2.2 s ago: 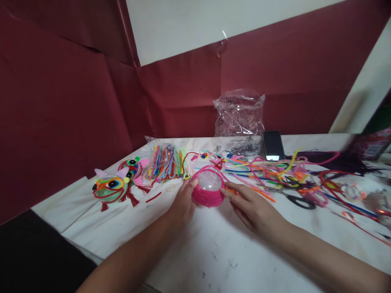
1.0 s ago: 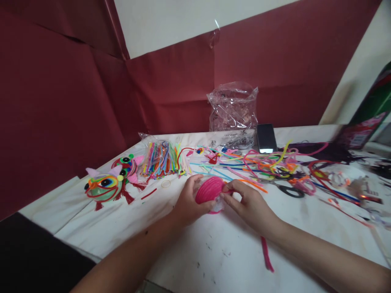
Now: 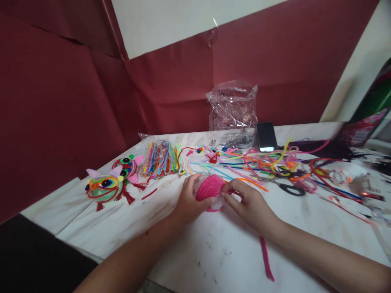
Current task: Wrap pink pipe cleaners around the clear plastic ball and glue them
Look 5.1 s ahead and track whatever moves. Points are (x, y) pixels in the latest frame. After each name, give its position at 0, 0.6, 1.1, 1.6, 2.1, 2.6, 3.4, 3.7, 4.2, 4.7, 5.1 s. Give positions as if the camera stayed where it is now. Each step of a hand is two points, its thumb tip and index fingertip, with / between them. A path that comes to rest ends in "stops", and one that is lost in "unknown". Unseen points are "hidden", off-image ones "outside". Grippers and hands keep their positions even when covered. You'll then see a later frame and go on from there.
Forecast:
left hand: (215, 199)/(203, 175) (215, 202)/(205, 174) (213, 200)/(203, 176) (211, 197)/(201, 177) (211, 196)/(200, 177) (214, 199)/(200, 177) (210, 193)/(203, 179) (214, 202)/(202, 179) stops
right hand: (225, 192)/(223, 196) (225, 193)/(224, 196) (225, 192)/(223, 195) (225, 191)/(222, 193) (225, 188)/(222, 186) (225, 192)/(224, 196) (224, 193)/(226, 199) stops

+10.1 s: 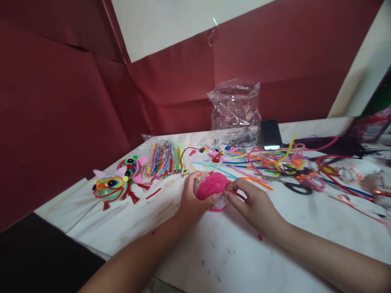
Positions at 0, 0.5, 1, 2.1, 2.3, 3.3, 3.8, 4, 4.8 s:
clear plastic ball wrapped in pink pipe cleaner: (213, 191) (214, 194) (213, 193) (218, 186) (218, 187) (211, 187) (208, 185) (209, 185) (212, 187)
left hand: (217, 196)/(202, 174) (221, 200)/(205, 178) (218, 196)/(203, 178) (219, 203)/(205, 173) (219, 202)/(203, 172) (209, 189)/(200, 174) (207, 185)/(199, 174) (207, 184)/(200, 174) (210, 187)/(202, 176)
right hand: (227, 192)/(228, 196) (228, 196)/(227, 198) (228, 191)/(228, 197) (232, 179)/(236, 185) (231, 180)/(236, 185) (235, 179)/(235, 172) (221, 206)/(215, 210) (223, 203)/(215, 204) (224, 199)/(221, 202)

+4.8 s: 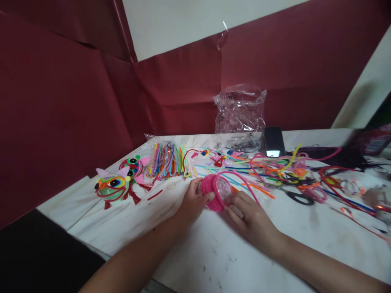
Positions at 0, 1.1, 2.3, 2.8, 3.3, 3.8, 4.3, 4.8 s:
clear plastic ball wrapped in pink pipe cleaner: (216, 193) (214, 190) (211, 187) (212, 188) (211, 188) (207, 186) (211, 188) (210, 187)
white hot glue gun: (379, 200) (379, 200) outside outside (371, 191) (348, 168) (390, 201) outside
left hand: (214, 193)/(205, 180) (211, 187)/(204, 178) (212, 185)/(202, 173) (215, 186)/(203, 173) (213, 186)/(202, 173) (209, 183)/(198, 171) (212, 188)/(202, 173) (214, 186)/(202, 173)
right hand: (228, 206)/(225, 209) (233, 193)/(231, 197) outside outside (363, 202)/(368, 201) (342, 174)/(347, 169) (378, 215)/outside outside

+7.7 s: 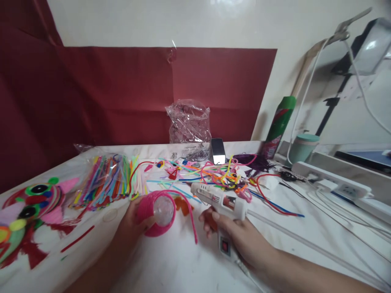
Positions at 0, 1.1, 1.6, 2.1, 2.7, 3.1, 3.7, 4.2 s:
clear plastic ball wrapped in pink pipe cleaner: (156, 214) (161, 222) stops
white hot glue gun: (222, 206) (206, 240) (205, 239) (206, 236) (206, 235) (206, 235) (207, 237) (207, 238)
left hand: (156, 213)/(148, 197) (165, 236)/(154, 204) stops
right hand: (212, 214)/(205, 225) (199, 260)/(206, 264) (199, 263)/(200, 260) (199, 257)/(201, 259) (200, 255)/(202, 263) (200, 254)/(201, 257) (199, 254)/(200, 255) (199, 254)/(202, 262)

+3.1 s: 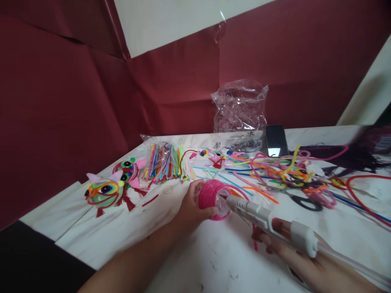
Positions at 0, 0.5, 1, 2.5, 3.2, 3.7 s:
right hand: (261, 236)/(258, 240) (260, 235)/(257, 238) (260, 235)/(260, 244) (262, 231)/(259, 241) (261, 226)/(263, 244) (261, 224)/(262, 242)

